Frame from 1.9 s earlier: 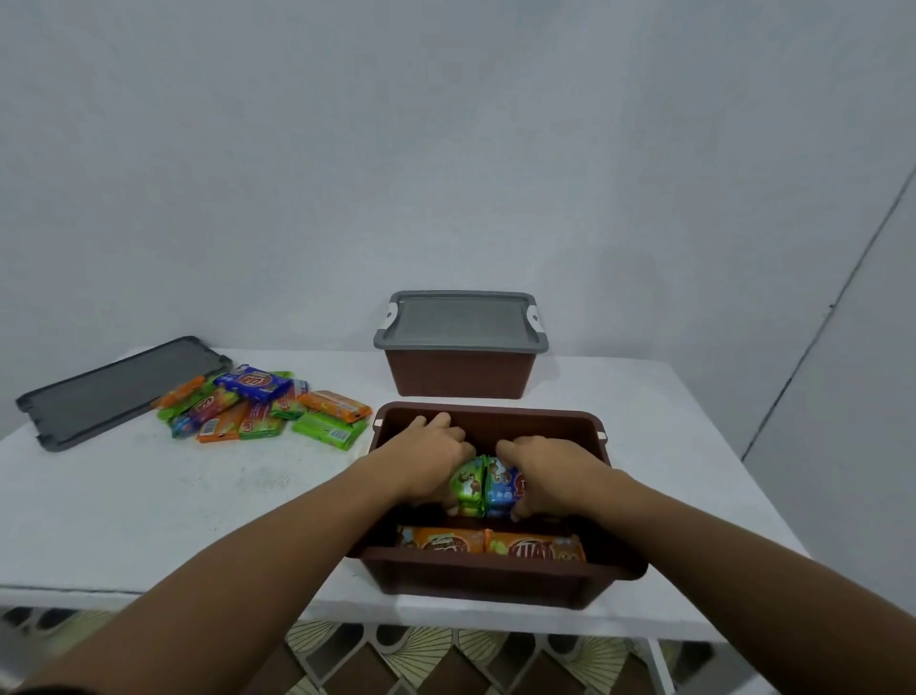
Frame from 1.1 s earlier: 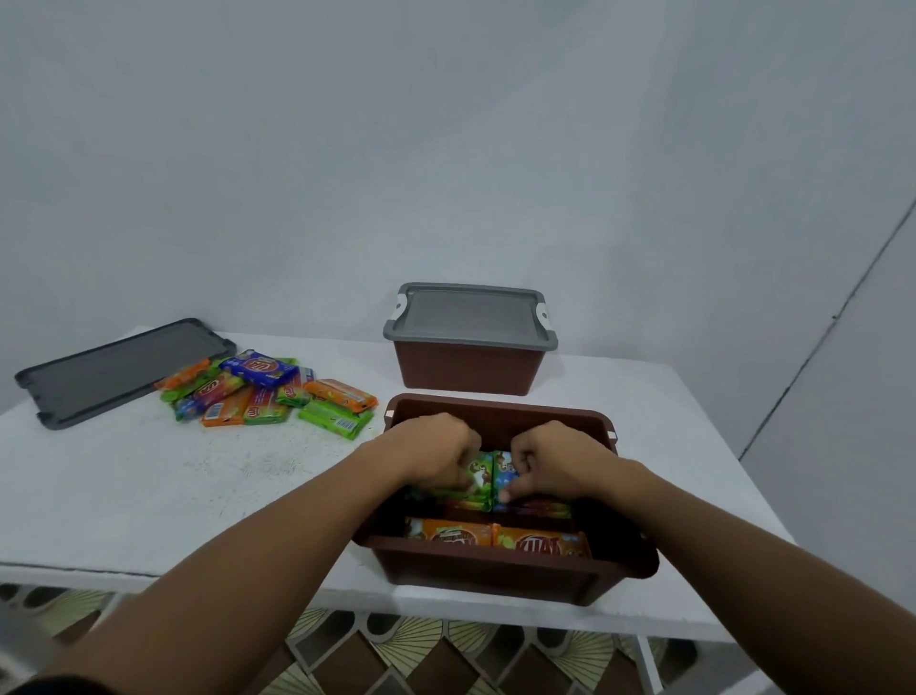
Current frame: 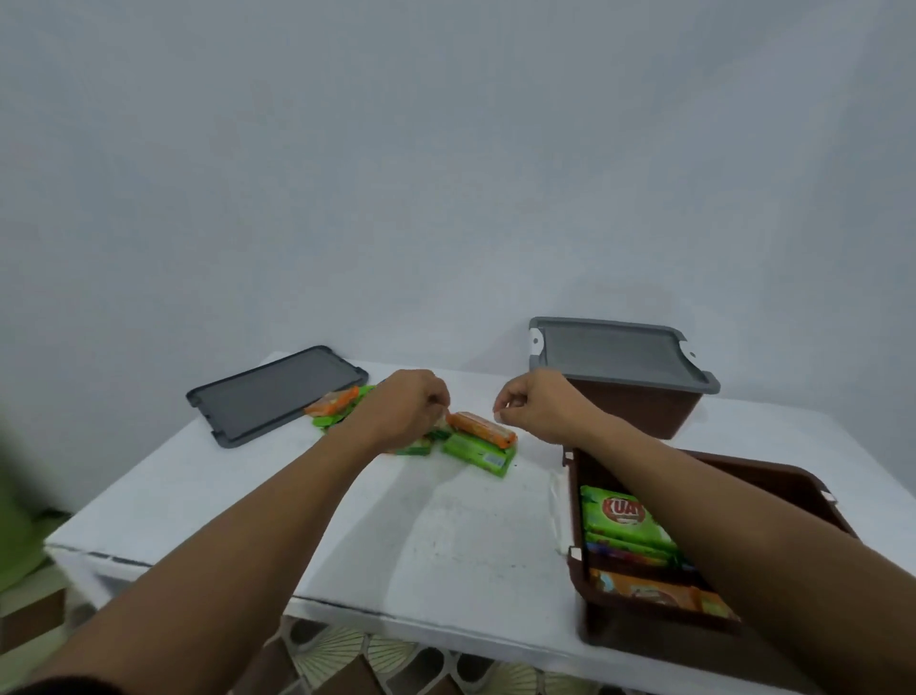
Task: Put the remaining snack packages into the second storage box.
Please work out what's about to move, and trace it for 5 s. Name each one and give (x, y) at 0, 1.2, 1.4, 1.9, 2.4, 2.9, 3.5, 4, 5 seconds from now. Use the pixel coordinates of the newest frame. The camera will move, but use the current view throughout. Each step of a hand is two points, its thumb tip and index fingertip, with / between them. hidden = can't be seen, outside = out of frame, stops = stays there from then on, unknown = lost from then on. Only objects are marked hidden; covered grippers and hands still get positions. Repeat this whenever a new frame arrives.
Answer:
blue snack package: hidden (418, 406) (425, 400) (494, 394) (650, 487) (666, 581) (671, 593) (673, 595) (649, 593)
orange snack package: (482, 428) (480, 416) (483, 405) (562, 404) (743, 499) (747, 598) (735, 607) (733, 607) (751, 616)
left hand: (436, 404)/(443, 412) (409, 420)/(425, 388) (422, 416)/(434, 380) (494, 415)/(508, 369) (661, 523)/(661, 470) (672, 597)/(677, 553) (702, 606)/(671, 576) (693, 602)/(674, 576) (457, 432)/(459, 437)
right hand: (502, 413)/(498, 417) (481, 410)/(478, 411) (474, 385)/(470, 392) (541, 428)/(536, 383) (736, 534)/(697, 476) (755, 626)/(707, 574) (738, 615)/(709, 596) (736, 618)/(703, 592) (511, 425)/(509, 424)

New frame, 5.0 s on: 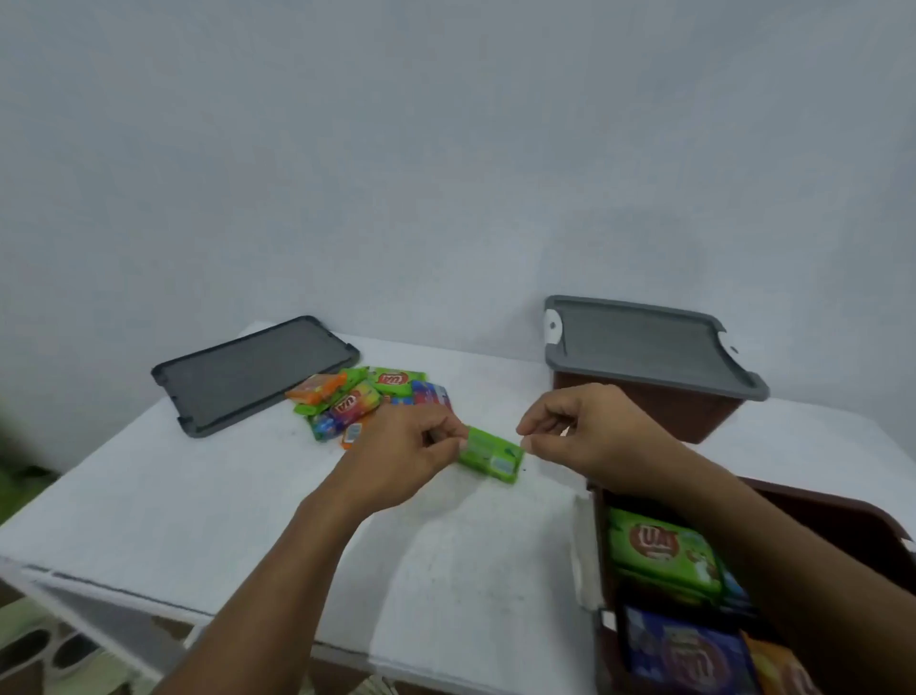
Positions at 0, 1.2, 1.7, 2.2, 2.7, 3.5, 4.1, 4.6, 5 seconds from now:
orange snack package: (316, 387) (329, 390) (368, 364) (496, 375) (679, 498) (682, 545) (684, 547) (670, 537) (670, 537)
rainbow snack package: (431, 396) (425, 402) (427, 385) (571, 390) (781, 513) (759, 563) (755, 560) (771, 562) (771, 562)
left hand: (460, 446)/(463, 453) (308, 409)/(338, 368) (363, 381)/(377, 336) (496, 400)/(509, 338) (700, 532)/(694, 454) (690, 567)/(691, 515) (694, 558)/(704, 531) (695, 493)/(698, 494) (578, 424)/(580, 430)
right hand: (528, 444)/(525, 445) (410, 405)/(429, 396) (411, 363)/(418, 371) (543, 424)/(539, 362) (768, 553)/(735, 464) (761, 596)/(746, 539) (775, 599)/(811, 580) (763, 528)/(760, 522) (613, 434)/(610, 435)

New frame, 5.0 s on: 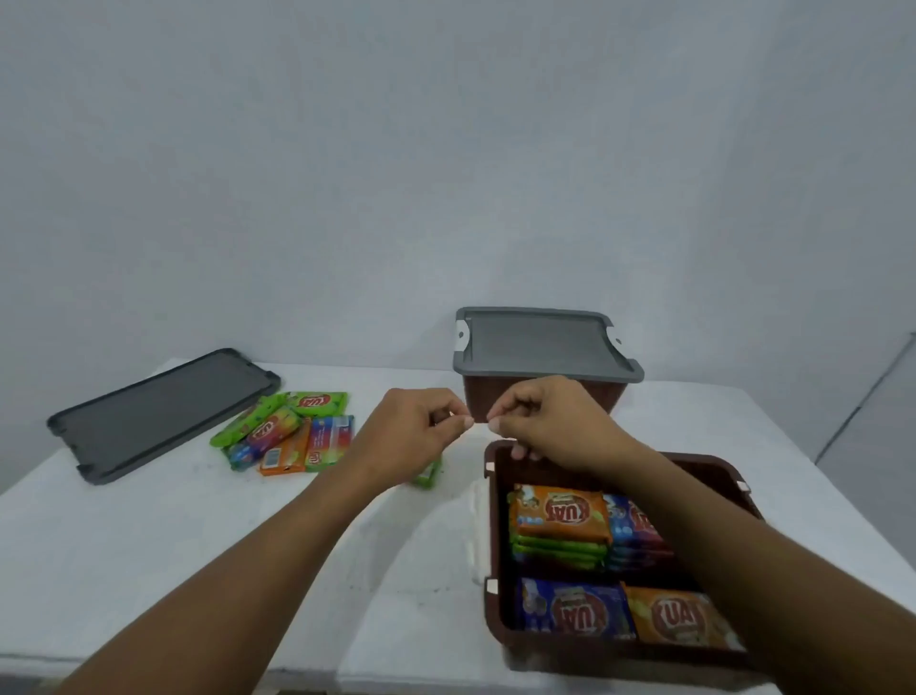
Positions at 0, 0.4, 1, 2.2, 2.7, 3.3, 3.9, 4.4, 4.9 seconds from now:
green snack package: (249, 420) (249, 420) (260, 410) (431, 411) (553, 539) (565, 592) (563, 598) (576, 600) (577, 601)
green snack package: (426, 473) (426, 473) (403, 467) (519, 424) (665, 528) (667, 594) (661, 600) (686, 605) (671, 606)
left hand: (467, 417)/(469, 423) (315, 404)/(324, 407) (260, 424)/(243, 420) (463, 435)/(454, 409) (601, 582)/(589, 537) (610, 621)/(594, 590) (591, 624)/(591, 593) (618, 582)/(612, 554) (360, 427)/(366, 433)
right hand: (492, 421)/(490, 423) (395, 421)/(379, 426) (372, 477)/(376, 440) (490, 461)/(494, 405) (667, 582)/(625, 523) (684, 627)/(633, 574) (683, 628)/(645, 601) (675, 623)/(619, 570) (385, 439)/(385, 419)

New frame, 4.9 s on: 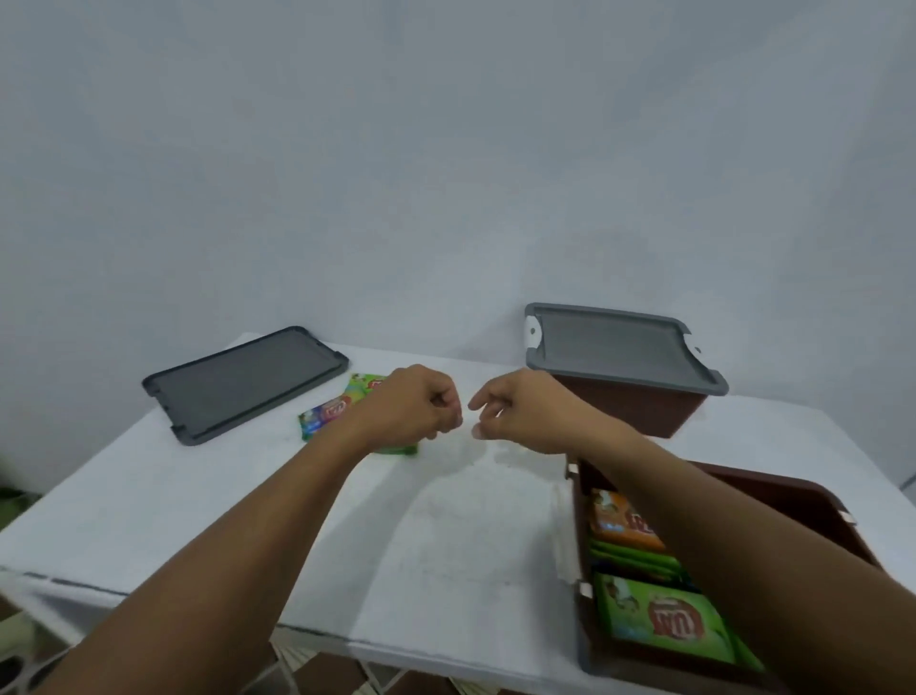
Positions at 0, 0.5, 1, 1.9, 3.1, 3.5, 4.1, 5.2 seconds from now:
rainbow snack package: (326, 413) (345, 410) (348, 409) (437, 392) (674, 528) (658, 516) (686, 531) (722, 544)
rainbow snack package: (397, 427) (396, 427) (395, 428) (496, 397) (729, 533) (709, 526) (725, 531) hidden
left hand: (448, 417)/(454, 423) (354, 403)/(351, 393) (335, 422)/(349, 391) (436, 417)/(442, 383) (671, 549)/(679, 509) (642, 532)/(653, 492) (682, 514)/(692, 484) (388, 371)/(393, 377)
right hand: (473, 431)/(472, 411) (370, 450)/(378, 411) (380, 448)/(384, 419) (492, 420)/(481, 370) (749, 554)/(730, 498) (741, 553)/(699, 499) (736, 533)/(710, 487) (417, 363)/(412, 367)

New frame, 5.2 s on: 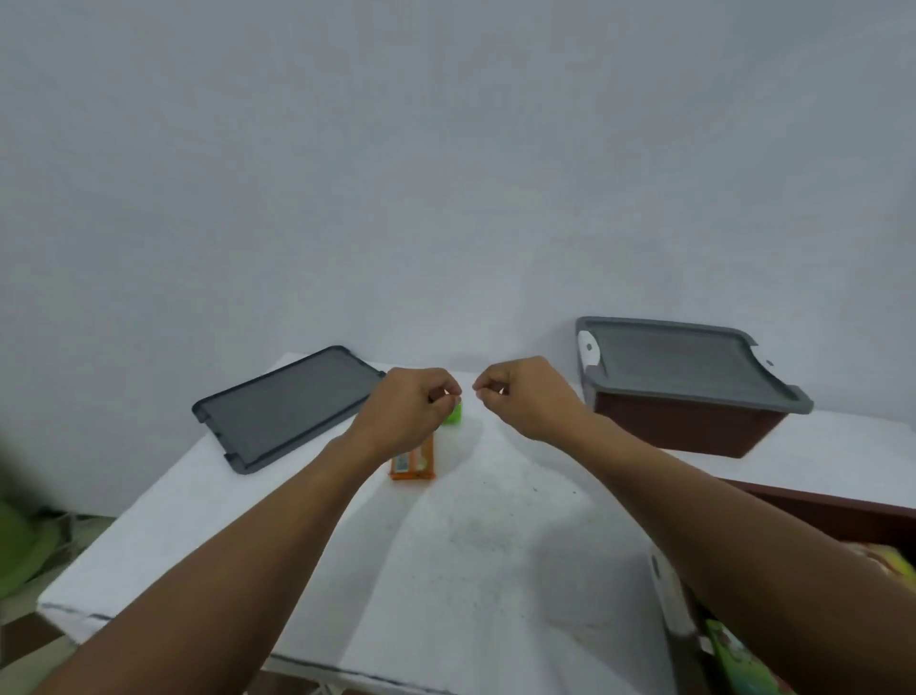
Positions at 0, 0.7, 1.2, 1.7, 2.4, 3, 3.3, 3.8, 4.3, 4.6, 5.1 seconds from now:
orange snack package: (414, 459) (414, 453) (368, 411) (430, 400) (787, 568) (839, 661) (825, 667) (787, 656) (780, 655) (787, 661) (786, 649)
green snack package: (451, 411) (422, 404) (418, 408) (493, 394) (914, 584) outside outside outside outside outside outside
left hand: (452, 396)/(457, 403) (439, 443)/(396, 420) (384, 417)/(387, 404) (449, 418)/(439, 382) (805, 617)/(787, 536) outside/(837, 625) (844, 693)/(834, 640) outside/(786, 629) outside/(777, 633) outside/(785, 645) (789, 525)/(768, 519)
right hand: (483, 388)/(476, 392) (438, 425)/(427, 404) (427, 424)/(423, 398) (500, 412)/(497, 372) outside/(861, 533) outside outside/(910, 648) outside/(868, 663) outside/(865, 661) outside/(860, 663) (835, 515)/(798, 498)

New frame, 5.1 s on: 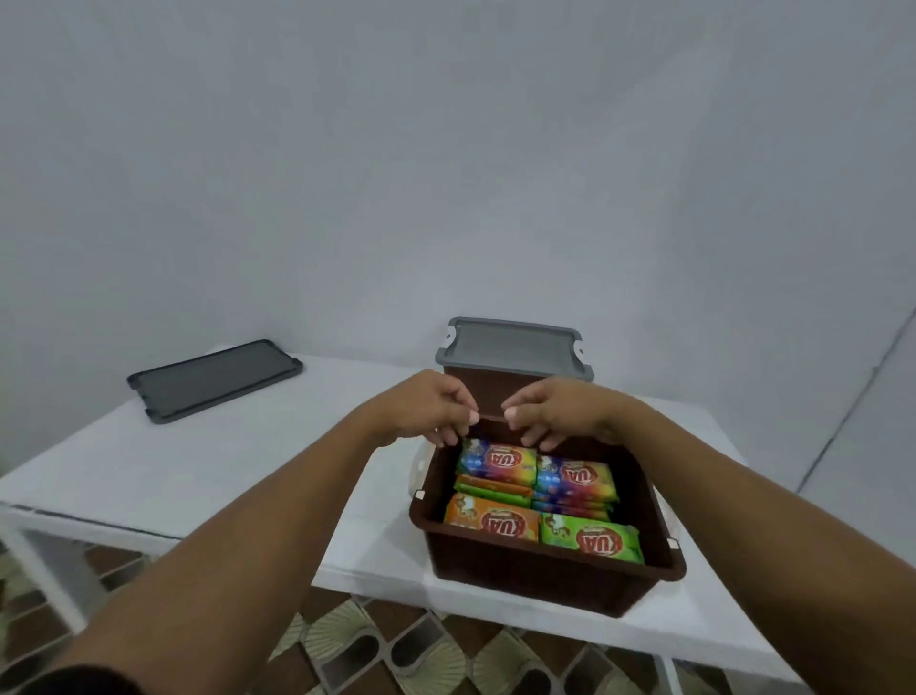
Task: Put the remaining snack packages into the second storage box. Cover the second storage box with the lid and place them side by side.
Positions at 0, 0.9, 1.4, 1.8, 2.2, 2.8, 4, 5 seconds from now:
gray plastic box lid: (215, 378) (215, 378) (212, 375) (219, 383) (230, 361) (343, 347) (544, 459) (536, 486)
left hand: (476, 418)/(472, 418) (171, 350)/(159, 354) (141, 389)/(135, 391) (149, 398)/(137, 400) (139, 363)/(132, 363) (248, 333)/(246, 336) (442, 425)/(435, 413) (441, 440)/(445, 454)
right hand: (508, 413)/(502, 410) (258, 326)/(255, 327) (244, 342)/(247, 338) (268, 346)/(276, 344) (293, 334)/(296, 336) (420, 321)/(419, 325) (668, 461)/(670, 456) (654, 496)/(633, 500)

